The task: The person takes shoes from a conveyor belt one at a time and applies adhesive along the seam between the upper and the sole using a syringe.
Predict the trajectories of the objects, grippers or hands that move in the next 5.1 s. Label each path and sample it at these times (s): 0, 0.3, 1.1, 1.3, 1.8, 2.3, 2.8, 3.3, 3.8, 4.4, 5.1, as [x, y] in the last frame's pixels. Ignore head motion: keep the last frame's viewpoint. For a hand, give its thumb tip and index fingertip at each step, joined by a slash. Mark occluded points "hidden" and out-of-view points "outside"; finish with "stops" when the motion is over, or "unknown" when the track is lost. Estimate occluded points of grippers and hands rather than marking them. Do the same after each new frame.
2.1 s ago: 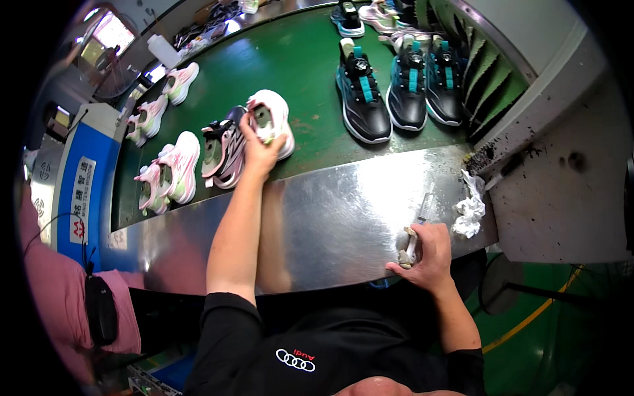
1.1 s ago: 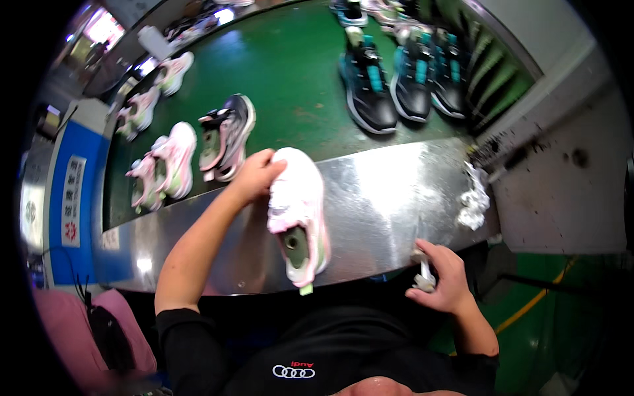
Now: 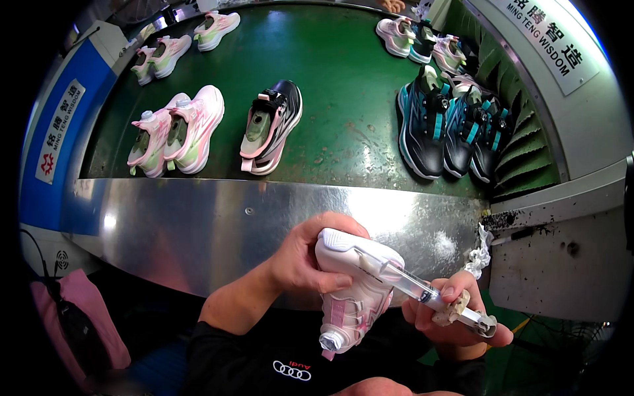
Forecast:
clear adhesive syringe: [428, 295] [424, 298] [423, 299] [416, 300] [410, 315] [409, 330] [403, 331] [387, 321] [382, 326] [388, 343] [435, 373]
pink and white sneaker: [357, 285] [356, 286] [350, 265] [345, 261] [340, 256] [328, 254] [318, 258] [295, 271] [295, 286] [339, 284] [371, 287]
left hand: [344, 287]/[358, 234] [344, 288]/[357, 234] [321, 247]/[328, 197] [321, 226]/[331, 197] [312, 209]/[336, 190] [297, 189]/[321, 183] [284, 189]/[305, 186] [232, 260]/[235, 239] [230, 301]/[235, 285] [298, 346]/[300, 307] [376, 334]/[390, 298]
right hand: [519, 338]/[449, 299] [509, 351]/[442, 301] [475, 357]/[432, 298] [467, 357]/[423, 301] [451, 372]/[414, 316] [452, 377]/[414, 333] [438, 377]/[407, 331] [402, 376]/[392, 322] [394, 381]/[387, 329] outside/[390, 341] outside/[437, 379]

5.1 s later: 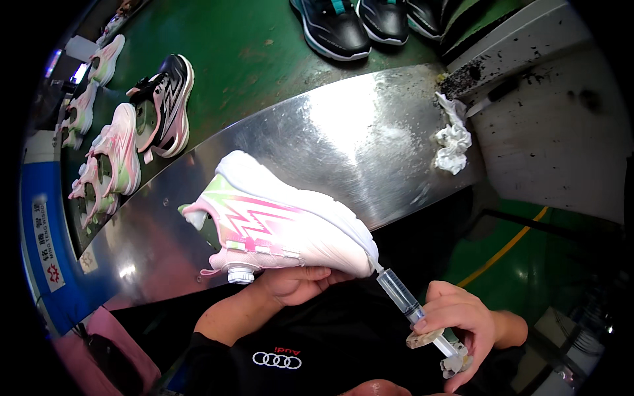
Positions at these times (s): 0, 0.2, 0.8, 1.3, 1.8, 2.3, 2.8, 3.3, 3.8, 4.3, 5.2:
clear adhesive syringe: [416, 317] [424, 314] [401, 300] [389, 290] [392, 295] [390, 172] [389, 169] [387, 170] [408, 179] [415, 194] [353, 177]
pink and white sneaker: [277, 223] [288, 215] [297, 204] [286, 199] [274, 203] [250, 206] [289, 20] stops
black and pink sneaker: [163, 107] [163, 107] [163, 107] [163, 107] [163, 107] [163, 107] [163, 107] [173, 110] [229, 184] [258, 173] [248, 219]
left hand: [328, 274]/[343, 222] [335, 257]/[348, 207] [337, 237]/[338, 187] [336, 233]/[354, 205] [331, 235]/[354, 208] [253, 279]/[258, 223] [213, 156]/[203, 138] [164, 133]/[159, 121] [190, 213]/[166, 176] [226, 123]/[214, 106] [207, 220]/[194, 163]
right hand: [441, 394]/[415, 329] [435, 392]/[421, 327] [391, 359]/[391, 319] [379, 333]/[377, 309] [378, 337]/[380, 318] [365, 222]/[386, 170] [364, 216]/[387, 167] [361, 216]/[386, 168] [391, 233]/[405, 170] [425, 259]/[419, 180] [470, 295]/[356, 159]

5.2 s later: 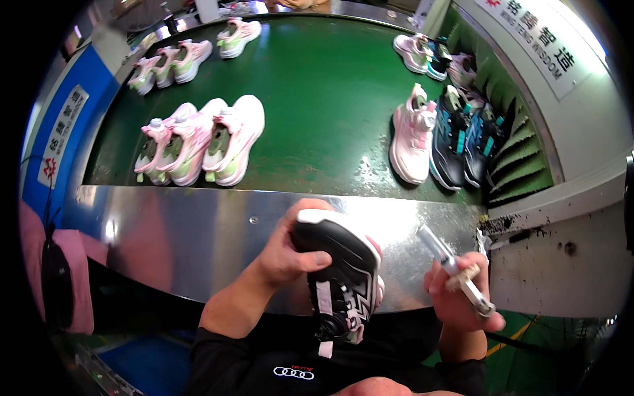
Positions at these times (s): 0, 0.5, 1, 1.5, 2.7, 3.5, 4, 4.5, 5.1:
clear adhesive syringe: [456, 271] [439, 291] [435, 294] [462, 281] [437, 276] [424, 288] [417, 310] [414, 323] [408, 321]
black and pink sneaker: [340, 272] [337, 264] [334, 266] [366, 269] [359, 274] [351, 255] [347, 253] [338, 256] [317, 261]
left hand: [328, 261]/[331, 211] [309, 223]/[329, 196] [312, 229]/[332, 201] [361, 258]/[364, 211] [353, 267]/[356, 218] [343, 227]/[363, 205] [325, 207]/[345, 189] [309, 193]/[331, 186] [273, 197]/[291, 192]
right hand: [496, 333]/[458, 262] [423, 325]/[434, 292] [425, 331]/[432, 292] [520, 316]/[476, 275] [509, 311]/[446, 272] [471, 334]/[426, 284] [459, 355]/[419, 309] [454, 365]/[418, 325] [438, 364]/[410, 320]

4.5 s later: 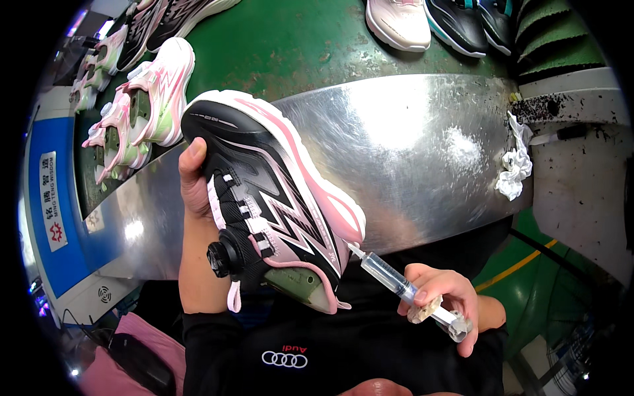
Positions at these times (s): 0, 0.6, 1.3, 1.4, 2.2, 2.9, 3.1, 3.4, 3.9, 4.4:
clear adhesive syringe: [409, 293] [403, 285] [368, 277] [367, 278] [359, 298] [410, 363] [431, 366] [442, 358] [422, 340] [408, 324]
black and pink sneaker: [272, 203] [253, 213] [235, 228] [234, 228] [263, 243] [284, 244] [298, 241] [320, 237] [318, 229] [317, 220]
left hand: [194, 139]/[233, 108] [172, 160]/[205, 136] [177, 252]/[185, 229] [179, 257]/[186, 233] [260, 321]/[258, 269] [316, 306]/[338, 276] [342, 302]/[365, 262] [368, 283]/[383, 224] [369, 270]/[387, 231] [360, 268]/[393, 240]
right hand: [464, 362]/[411, 301] [447, 349]/[404, 286] [393, 346]/[369, 284] [391, 347]/[368, 285] [378, 366]/[355, 305] outside/[408, 372] outside/[427, 380] outside/[432, 375] [397, 388]/[409, 359] [388, 362]/[394, 345]

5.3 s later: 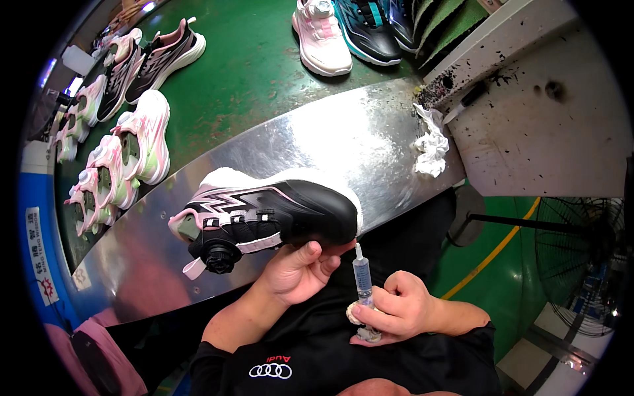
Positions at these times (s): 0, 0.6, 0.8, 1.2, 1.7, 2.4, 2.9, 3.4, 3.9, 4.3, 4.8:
clear adhesive syringe: [365, 293] [366, 292] [367, 291] [389, 302] [378, 228] [378, 202] [379, 202] [383, 198] [384, 191] [370, 178] [377, 179]
black and pink sneaker: [266, 215] [268, 215] [269, 214] [267, 227] [211, 248] [205, 243] [203, 231] [199, 228] [241, 238] [288, 42] [288, 42]
pink and white sneaker: [146, 137] [146, 137] [146, 137] [146, 137] [146, 137] [146, 137] [146, 137] [146, 137] [146, 137] [146, 137] [166, 122]
right hand: [358, 332]/[356, 311] [361, 329]/[356, 308] [362, 328]/[356, 307] [370, 335]/[378, 319] [357, 283]/[372, 237] [359, 252]/[372, 202] [359, 252]/[374, 200] [363, 254]/[379, 197] [368, 241]/[382, 191] [352, 222]/[366, 178] [358, 224]/[375, 177]

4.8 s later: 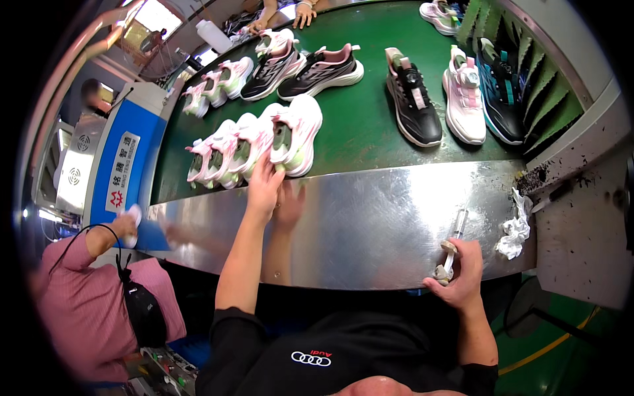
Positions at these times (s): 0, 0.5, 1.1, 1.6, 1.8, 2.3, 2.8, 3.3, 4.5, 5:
clear adhesive syringe: [453, 246] [457, 245] [470, 260] [455, 261] [424, 261] [358, 261] [351, 252] [384, 259] [392, 298] [399, 303]
pink and white sneaker: [296, 135] [298, 174] [342, 208] [308, 233] [294, 237] [271, 241] [270, 237] [284, 224] [316, 221] [323, 225]
left hand: [284, 170]/[273, 150] [286, 189]/[275, 158] [319, 170]/[321, 166] [306, 210]/[316, 174] [305, 228]/[311, 183] [309, 257]/[310, 205] [304, 253]/[309, 201] [289, 226]/[301, 184] [279, 185]/[310, 170] [280, 178]/[309, 171]
right hand: [423, 278]/[451, 243] [428, 276]/[456, 241] [453, 293]/[476, 250] [463, 335]/[462, 253] [501, 347]/[436, 256] [470, 336]/[357, 259] [440, 329]/[360, 252] [459, 335]/[387, 257] [432, 366]/[391, 298] [433, 366]/[399, 303]

